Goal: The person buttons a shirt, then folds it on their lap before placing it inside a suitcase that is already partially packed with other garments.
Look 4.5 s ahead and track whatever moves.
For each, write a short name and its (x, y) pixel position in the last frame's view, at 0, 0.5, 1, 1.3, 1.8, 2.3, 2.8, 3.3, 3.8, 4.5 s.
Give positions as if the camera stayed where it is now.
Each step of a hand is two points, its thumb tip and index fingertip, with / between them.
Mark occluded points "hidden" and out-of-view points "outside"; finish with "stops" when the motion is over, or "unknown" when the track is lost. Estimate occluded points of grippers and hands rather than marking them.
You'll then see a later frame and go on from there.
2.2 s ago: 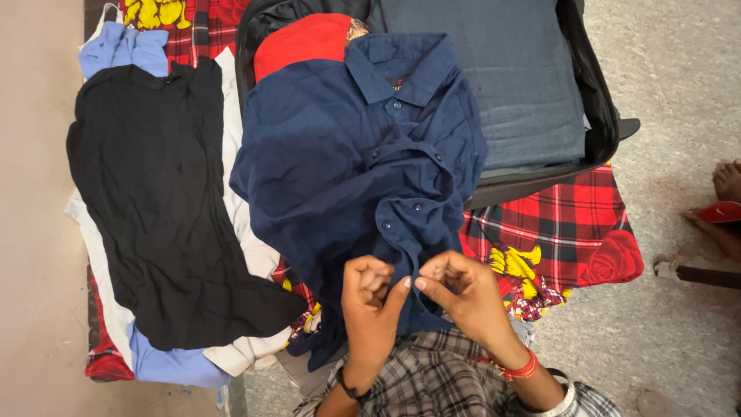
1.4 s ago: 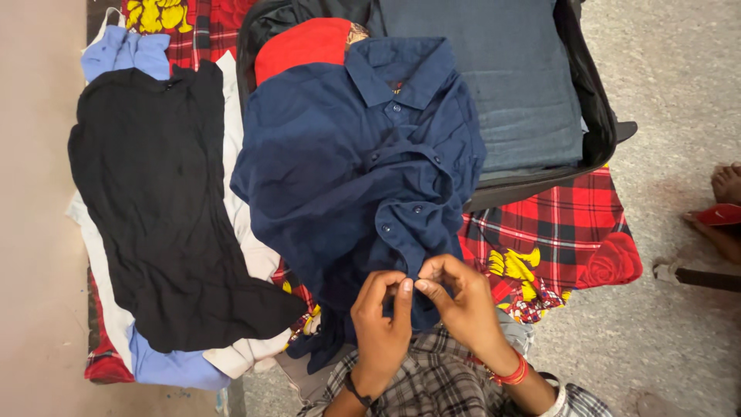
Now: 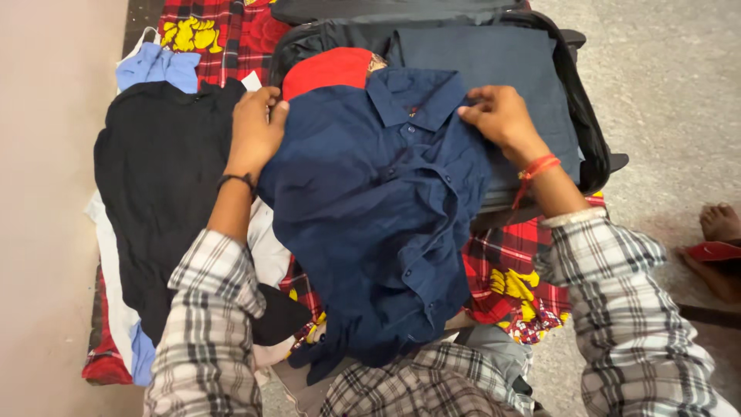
navy blue button-up shirt: (376, 208) (383, 191) (389, 181) (366, 209) (371, 217) (366, 213) (376, 211) (365, 213) stops
left hand: (286, 104)/(278, 92) (254, 81)/(241, 80) (210, 78)/(165, 77) (232, 112)/(209, 87) (379, 252)/(364, 239) (420, 305)/(412, 285) (427, 294)/(428, 266) (444, 285)/(451, 270) (393, 250)/(403, 234) (413, 294)/(404, 282)
right hand: (464, 112)/(470, 98) (500, 71)/(489, 72) (577, 20)/(575, 18) (547, 57)/(544, 63) (476, 253)/(482, 243) (528, 229)/(520, 228) (583, 210)/(576, 171) (513, 165)/(522, 131) (449, 293)/(441, 273) (437, 274)/(440, 256)

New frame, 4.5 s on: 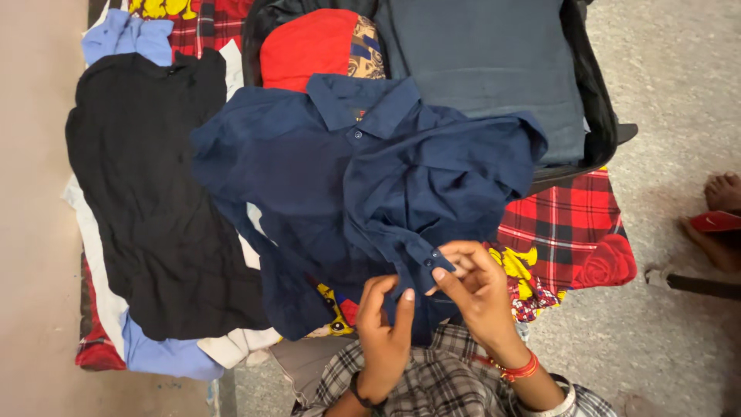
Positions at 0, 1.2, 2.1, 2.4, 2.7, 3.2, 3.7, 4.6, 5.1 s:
left hand: (412, 292)/(402, 279) (405, 293)/(398, 279) (418, 295)/(413, 286) (422, 304)/(414, 298) (422, 306)/(419, 302) (418, 290)/(421, 298) (413, 285)/(409, 299) (294, 306)/(278, 293) (379, 341)/(378, 329)
right hand: (438, 271)/(441, 252) (426, 294)/(421, 282) (428, 297)/(418, 279) (431, 300)/(426, 294) (435, 303)/(432, 301) (436, 295)/(432, 297) (433, 301)/(434, 293) (423, 284)/(423, 268) (403, 298)/(385, 242)

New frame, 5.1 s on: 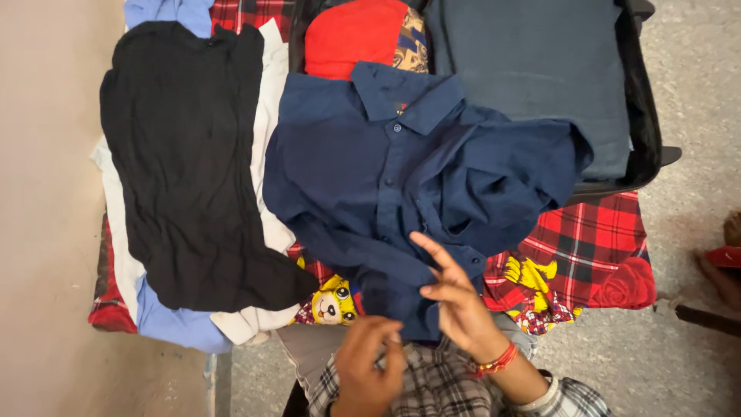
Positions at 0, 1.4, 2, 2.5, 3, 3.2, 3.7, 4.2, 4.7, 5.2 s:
left hand: (394, 334)/(394, 322) (347, 318)/(332, 313) (356, 312)/(333, 290) (380, 325)/(386, 292) (396, 336)/(409, 313) (408, 325)/(414, 299) (401, 343)/(410, 323) (401, 320)/(408, 304) (399, 319)/(397, 298) (406, 316)/(404, 302)
right hand: (424, 295)/(409, 237) (445, 277)/(445, 255) (457, 269)/(462, 250) (449, 294)/(439, 275) (441, 287)/(444, 273) (432, 300)/(432, 279) (430, 309)/(428, 285) (426, 310)/(426, 285) (420, 313)/(417, 276) (419, 312)/(422, 262)

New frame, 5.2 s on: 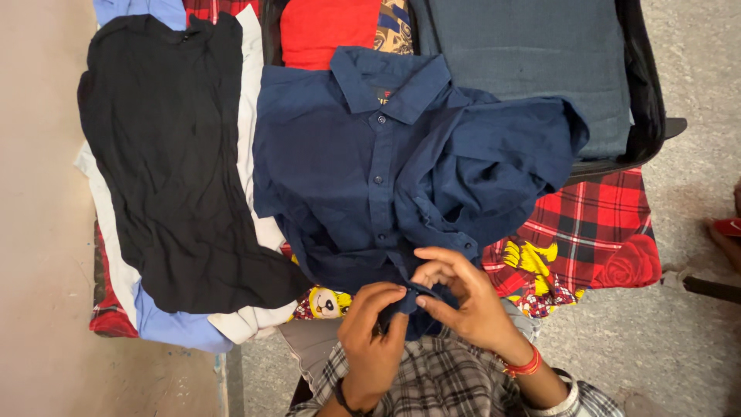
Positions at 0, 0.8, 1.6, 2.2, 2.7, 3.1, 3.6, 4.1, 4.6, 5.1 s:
navy blue button-up shirt: (394, 191) (392, 191) (394, 190) (396, 189) (395, 190) (395, 191) (395, 188) (399, 187) (403, 202) (406, 208)
left hand: (403, 307)/(399, 293) (413, 304)/(413, 277) (414, 308)/(413, 283) (417, 309)/(414, 274) (413, 294)/(418, 291) (413, 298)/(416, 294) (355, 300)/(350, 285) (281, 270)/(271, 252) (372, 154)/(376, 131) (471, 129)/(464, 168)
right hand: (417, 302)/(417, 252) (423, 300)/(428, 264) (432, 296)/(449, 282) (426, 291)/(431, 286) (425, 302)/(428, 298) (428, 307)/(423, 300) (458, 278)/(461, 270) (569, 123)/(586, 93) (677, 217)/(668, 204) (623, 245)/(618, 247)

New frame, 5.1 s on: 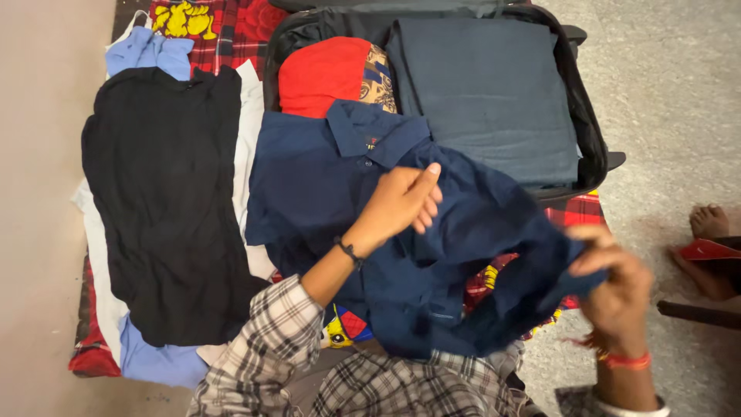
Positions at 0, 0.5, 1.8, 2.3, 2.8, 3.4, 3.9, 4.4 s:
navy blue button-up shirt: (388, 237) (379, 229) (308, 191) (370, 300) (376, 300) (375, 302) (357, 312) (363, 307)
left hand: (440, 166)/(437, 200) (399, 210)/(404, 210) (211, 281)/(200, 244) (218, 409)/(218, 382) (212, 255)/(200, 234) (263, 190)/(258, 175) (186, 341)/(170, 338) (151, 324)/(145, 309)
right hand: (581, 261)/(577, 263) (452, 305)/(453, 281) (645, 196)/(629, 157) (584, 320)/(562, 315) (510, 238)/(513, 217) (516, 324)/(512, 316) (501, 268)/(507, 258) (576, 222)/(569, 226)

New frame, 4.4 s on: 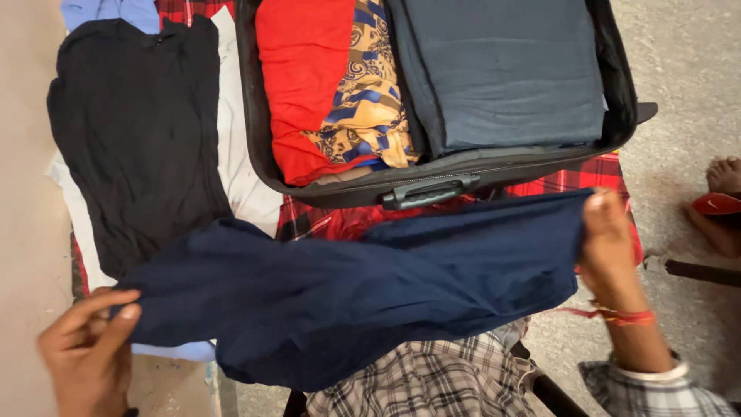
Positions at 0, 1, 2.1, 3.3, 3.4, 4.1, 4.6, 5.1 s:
navy blue button-up shirt: (365, 292) (365, 275) (414, 198) (413, 183) (413, 180) (417, 189) (418, 195) (420, 199)
left hand: (137, 315)/(129, 300) (158, 267)/(144, 245) (194, 106)/(158, 45) (239, 342)/(240, 336) (219, 346)/(222, 345) (248, 369)/(248, 364) (224, 378)/(199, 362) (205, 384)/(215, 372)
right hand: (595, 197)/(586, 201) (519, 246)/(522, 240) outside (618, 267)/(614, 264) (642, 267)/(637, 269) (590, 285)/(581, 294) (621, 292)/(621, 293) (664, 284)/(656, 293)

